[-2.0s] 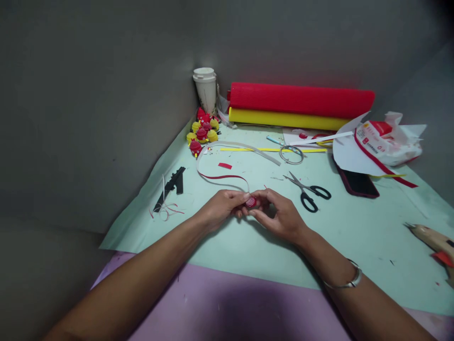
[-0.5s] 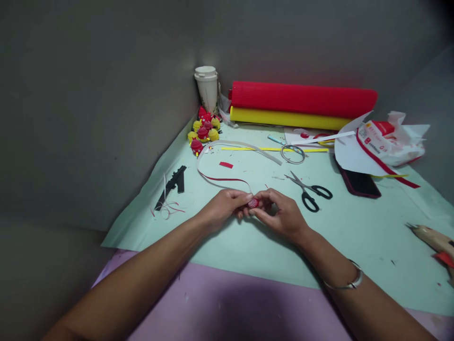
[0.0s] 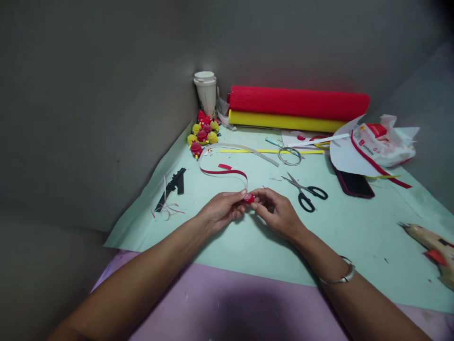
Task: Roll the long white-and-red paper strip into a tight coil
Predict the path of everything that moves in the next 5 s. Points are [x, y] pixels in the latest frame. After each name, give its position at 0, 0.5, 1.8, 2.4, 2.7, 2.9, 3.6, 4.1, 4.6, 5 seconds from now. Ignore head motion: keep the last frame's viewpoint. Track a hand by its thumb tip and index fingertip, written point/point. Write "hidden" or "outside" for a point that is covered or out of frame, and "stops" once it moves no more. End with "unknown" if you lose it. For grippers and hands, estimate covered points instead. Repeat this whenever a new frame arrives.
left hand: [250, 192]/[251, 199] [251, 188]/[255, 197] [257, 192]/[258, 202] [256, 200]/[254, 212] [254, 197]/[253, 207] [253, 195]/[254, 204] [254, 202]/[253, 211] [252, 192]/[254, 197] [252, 191]/[255, 203] [253, 191]/[255, 202]
right hand: [253, 206]/[249, 197] [256, 201]/[252, 195] [255, 206]/[255, 200] [253, 214]/[249, 207] [252, 209]/[252, 197] [254, 205]/[252, 199] [253, 212]/[250, 203] [254, 203]/[252, 194] [255, 203]/[253, 197] [254, 203]/[253, 197]

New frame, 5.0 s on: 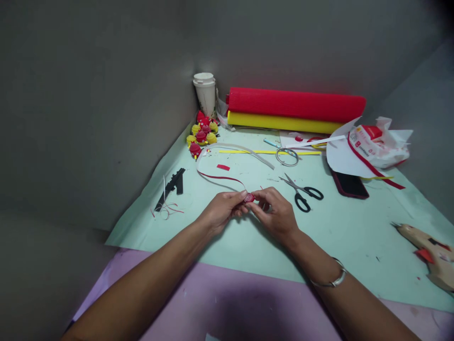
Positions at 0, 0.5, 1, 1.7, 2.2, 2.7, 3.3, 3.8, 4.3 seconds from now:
long white-and-red paper strip: [220, 178] [220, 179] [218, 187] [214, 190] [211, 193] [214, 190] [208, 197] stops
left hand: [250, 192]/[252, 203] [250, 191]/[251, 202] [250, 198]/[252, 206] [251, 198]/[252, 208] [250, 194]/[251, 201] [248, 191]/[250, 199] [256, 201]/[253, 202] stops

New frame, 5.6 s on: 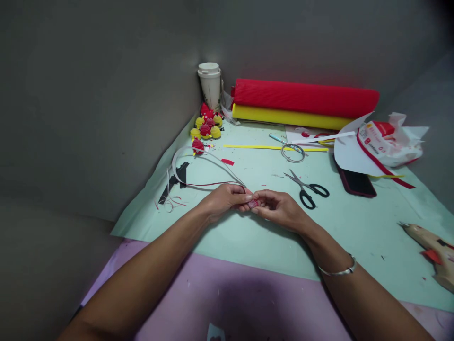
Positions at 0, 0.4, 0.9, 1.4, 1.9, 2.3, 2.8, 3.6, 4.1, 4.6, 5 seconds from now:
right hand: [254, 210]/[249, 202] [255, 211]/[248, 202] [254, 204]/[255, 191] [255, 202]/[255, 194] [257, 202]/[252, 191] [252, 206]/[252, 194] [253, 205]/[252, 194] [254, 202]/[252, 193] [255, 202]/[252, 195] [256, 204]/[254, 197] [259, 201]/[257, 197]

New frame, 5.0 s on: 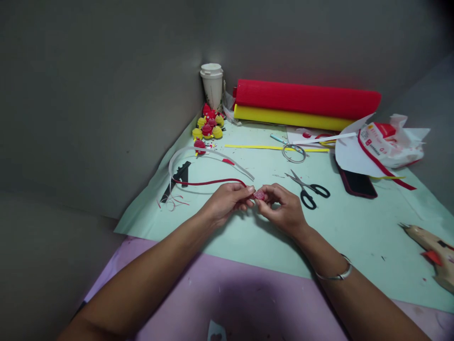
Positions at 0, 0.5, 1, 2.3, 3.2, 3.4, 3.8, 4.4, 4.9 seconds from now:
long white-and-red paper strip: [216, 181] [216, 181] [215, 182] [213, 180] [214, 173] [214, 172] [213, 169] [216, 168] [221, 160]
left hand: [258, 189]/[255, 196] [259, 192]/[255, 199] [259, 201]/[252, 206] [261, 191]/[257, 191] [262, 197]/[265, 201] [261, 195]/[265, 197] [262, 195]/[266, 195] [262, 197]/[264, 196] [261, 193]/[261, 189]
right hand: [260, 201]/[258, 197] [257, 205]/[253, 200] [255, 212]/[249, 207] [261, 195]/[258, 192] [261, 201]/[255, 195] [262, 200]/[255, 191] [259, 201]/[255, 189] [260, 202]/[255, 191] [259, 200]/[261, 189]

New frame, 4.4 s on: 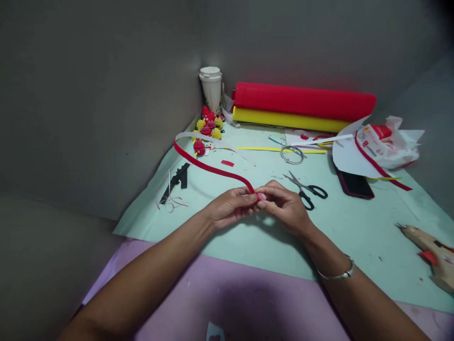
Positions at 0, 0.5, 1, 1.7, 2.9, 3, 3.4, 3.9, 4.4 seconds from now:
long white-and-red paper strip: [214, 170] [220, 162] [237, 161] [220, 178] [233, 162] [233, 162] [214, 184] [213, 177] [214, 183]
left hand: [260, 198]/[262, 197] [259, 194]/[259, 191] [258, 193]/[259, 191] [257, 194]/[256, 194] [255, 199]/[251, 202] [255, 200]/[252, 202] [253, 203]/[247, 207] [254, 199]/[251, 202] [253, 210]/[249, 211]
right hand: [258, 204]/[253, 193] [257, 201]/[259, 190] [259, 200]/[259, 193] [256, 201]/[255, 197] [252, 208]/[246, 199] [252, 208]/[246, 198] [249, 211]/[245, 201] [253, 208]/[251, 199] [251, 216]/[246, 207]

